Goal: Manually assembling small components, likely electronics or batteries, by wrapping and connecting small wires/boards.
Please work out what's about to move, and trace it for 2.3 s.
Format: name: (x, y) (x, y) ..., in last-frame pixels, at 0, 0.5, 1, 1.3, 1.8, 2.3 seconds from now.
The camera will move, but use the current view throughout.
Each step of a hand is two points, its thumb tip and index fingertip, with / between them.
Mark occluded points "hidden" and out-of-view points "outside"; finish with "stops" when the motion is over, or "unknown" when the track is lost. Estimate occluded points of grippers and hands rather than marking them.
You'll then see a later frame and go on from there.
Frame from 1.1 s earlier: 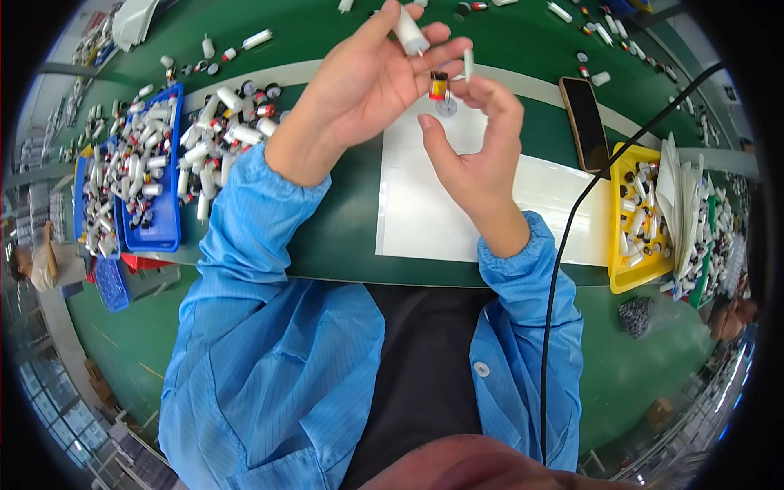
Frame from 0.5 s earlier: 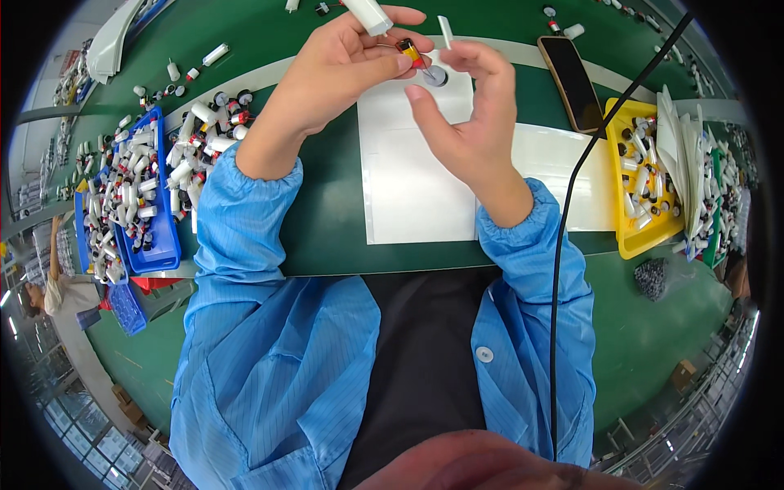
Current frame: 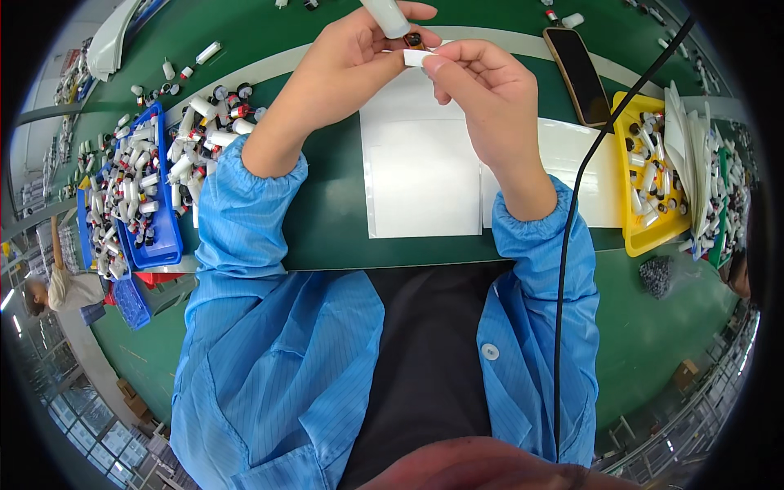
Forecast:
white cylinder with wired red-yellow component and disc: (399, 29) (393, 50) (378, 61) outside hidden hidden
left hand: (414, 54)/(427, 14) (422, 60)/(439, 19) (409, 65)/(434, 12) (222, 25)/(213, 3) outside outside
right hand: (435, 64)/(433, 54) (442, 57)/(441, 47) (435, 59)/(438, 47) (400, 124)/(405, 111) (401, 137)/(401, 127) (401, 144)/(397, 132)

